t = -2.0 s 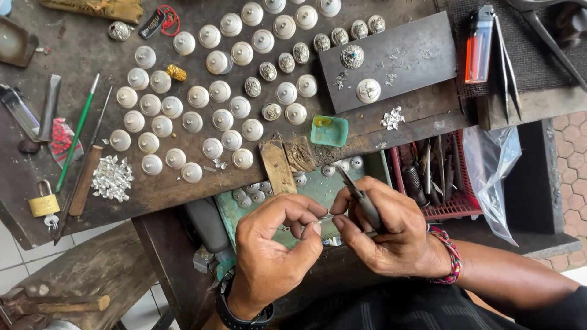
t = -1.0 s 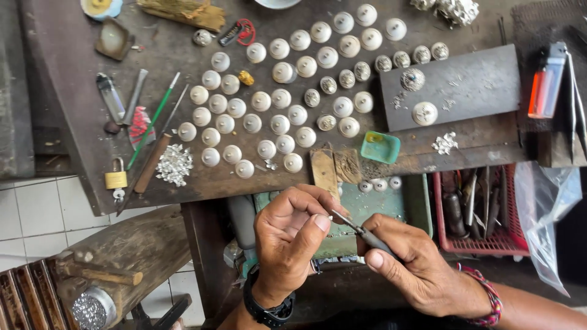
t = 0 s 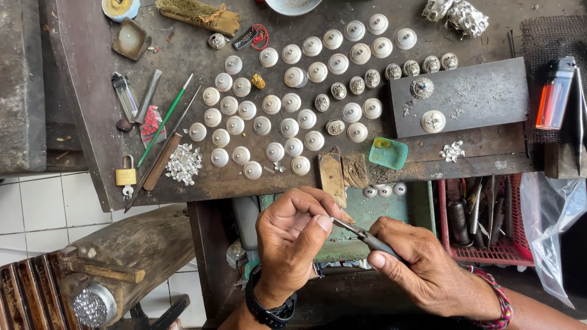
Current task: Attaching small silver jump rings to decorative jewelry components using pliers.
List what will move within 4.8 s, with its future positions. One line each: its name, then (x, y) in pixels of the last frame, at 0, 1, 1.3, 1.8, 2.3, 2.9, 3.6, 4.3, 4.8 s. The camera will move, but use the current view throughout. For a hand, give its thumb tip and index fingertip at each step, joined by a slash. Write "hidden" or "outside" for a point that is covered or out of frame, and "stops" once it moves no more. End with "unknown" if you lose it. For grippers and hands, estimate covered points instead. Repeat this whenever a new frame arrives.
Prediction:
gray-handled pliers: (373, 242) (430, 254) (435, 244) (414, 233) (372, 249) (371, 246) (423, 257) (429, 249) (382, 247)
tiny silver jewelry piece: (332, 219) (392, 243) (396, 242) (374, 233) (332, 221) (331, 221) (364, 236) (389, 242) (340, 230)
left hand: (326, 219)/(325, 223) (386, 242)/(383, 246) (392, 240)/(387, 241) (367, 235)/(367, 238) (328, 226)/(327, 228) (329, 224)/(325, 227) (360, 237)/(360, 239) (386, 242)/(386, 241) (337, 234)/(337, 233)
right hand: (375, 257)/(385, 264) (401, 248)/(434, 261) (406, 241)/(440, 263) (391, 252)/(417, 262) (375, 266)/(364, 270) (374, 264)/(376, 271) (386, 256)/(422, 268) (398, 246)/(427, 259) (382, 266)/(379, 271)

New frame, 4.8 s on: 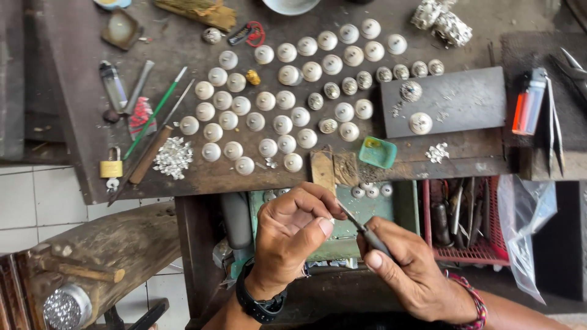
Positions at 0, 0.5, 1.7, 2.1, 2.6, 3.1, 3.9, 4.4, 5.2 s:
gray-handled pliers: (371, 238) (359, 242) (415, 258) (417, 245) (438, 224) (483, 145) (479, 154) (472, 157) (403, 259)
tiny silver jewelry piece: (332, 220) (322, 215) (352, 236) (369, 240) (388, 231) hidden hidden hidden hidden
left hand: (329, 224)/(329, 223) (319, 218)/(316, 221) (349, 235)/(348, 242) (364, 241)/(362, 245) (368, 233)/(372, 229) (378, 229)/(376, 226) (258, 175)/(258, 163) (268, 160)/(281, 155) (361, 225)/(341, 222)
right hand: (372, 256)/(367, 263) (361, 259)/(359, 270) (375, 254)/(416, 261) (375, 245)/(415, 260) (408, 222)/(442, 242) (469, 153)/(466, 148) (436, 164)/(436, 163) (440, 160)/(449, 189) (377, 247)/(407, 253)

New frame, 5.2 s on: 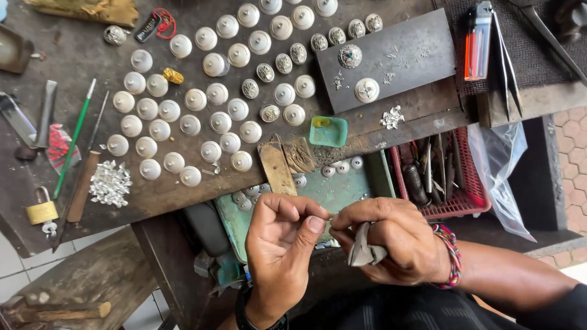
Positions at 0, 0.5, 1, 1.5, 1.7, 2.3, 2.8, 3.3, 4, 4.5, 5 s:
gray-handled pliers: (365, 248) (379, 223) (385, 242) (380, 226) (343, 219) (314, 234) (314, 234) (321, 235) (356, 222) (368, 239) (353, 227)
tiny silver jewelry piece: (329, 219) (333, 218) (335, 219) (328, 225) (298, 222) (265, 217) (266, 216) (266, 218) (296, 223) (324, 228) (292, 226)
left hand: (317, 219)/(296, 221) (317, 221)/(295, 224) (330, 225)/(336, 224) (322, 226)/(325, 230) (291, 226)/(292, 231) (261, 220)/(260, 225) (262, 220)/(260, 225) (262, 222)/(261, 227) (291, 227)/(291, 229) (318, 227)/(321, 233) (286, 224)/(288, 230)
right hand: (337, 240)/(367, 241) (337, 221)/(376, 219) (347, 226)/(378, 234) (341, 229)/(375, 226) (337, 238)/(339, 237) (315, 255)/(308, 249) (314, 253)/(314, 251) (317, 252)/(332, 250) (331, 235)/(356, 239) (332, 232)/(377, 241) (325, 246)/(360, 246)

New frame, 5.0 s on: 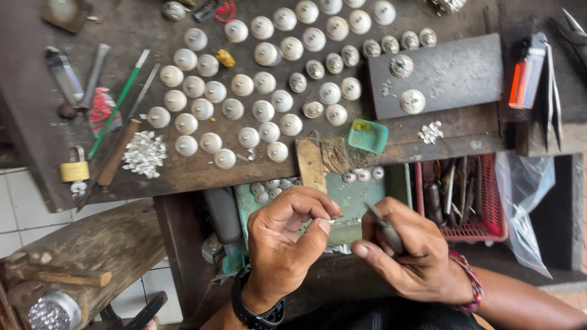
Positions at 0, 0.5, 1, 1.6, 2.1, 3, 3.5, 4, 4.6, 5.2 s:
gray-handled pliers: (388, 232) (345, 237) (347, 236) (348, 236) (394, 247) (401, 235) (350, 237) (346, 237) (348, 238) (397, 241)
tiny silver jewelry piece: (331, 222) (302, 213) (303, 212) (304, 212) (358, 235) (361, 227) (310, 214) (304, 213) (305, 214) (331, 226)
left hand: (325, 219)/(326, 225) (295, 213)/(295, 217) (296, 212)/(297, 216) (298, 212)/(299, 217) (354, 233)/(354, 236) (356, 230)/(358, 233) (306, 219)/(306, 222) (301, 218)/(299, 219) (302, 217)/(299, 222) (328, 227)/(329, 232)
right hand: (358, 247)/(392, 252) (349, 252)/(337, 257) (350, 252)/(344, 259) (349, 251)/(363, 255) (366, 242)/(401, 251) (369, 235)/(383, 227) (353, 254)/(342, 257) (348, 254)/(340, 257) (348, 253)/(354, 255) (362, 247)/(398, 252)

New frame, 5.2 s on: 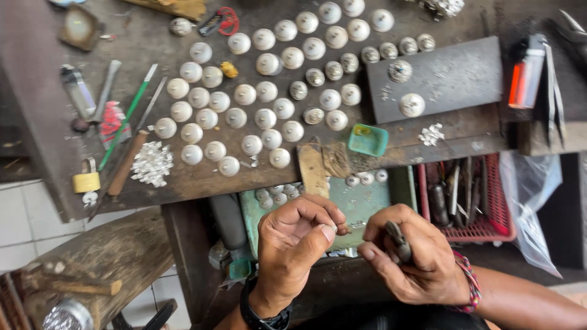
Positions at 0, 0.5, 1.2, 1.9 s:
gray-handled pliers: (399, 241) (411, 232) (363, 236) (352, 240)
tiny silver jewelry piece: (334, 227) (371, 229) (325, 221) (308, 218)
left hand: (330, 228)/(332, 233) (366, 231)/(365, 229) (320, 223)/(321, 227) (305, 221)/(305, 223)
right hand: (365, 248)/(401, 251) (379, 234)/(408, 241) (366, 253)/(358, 256) (353, 256)/(351, 260)

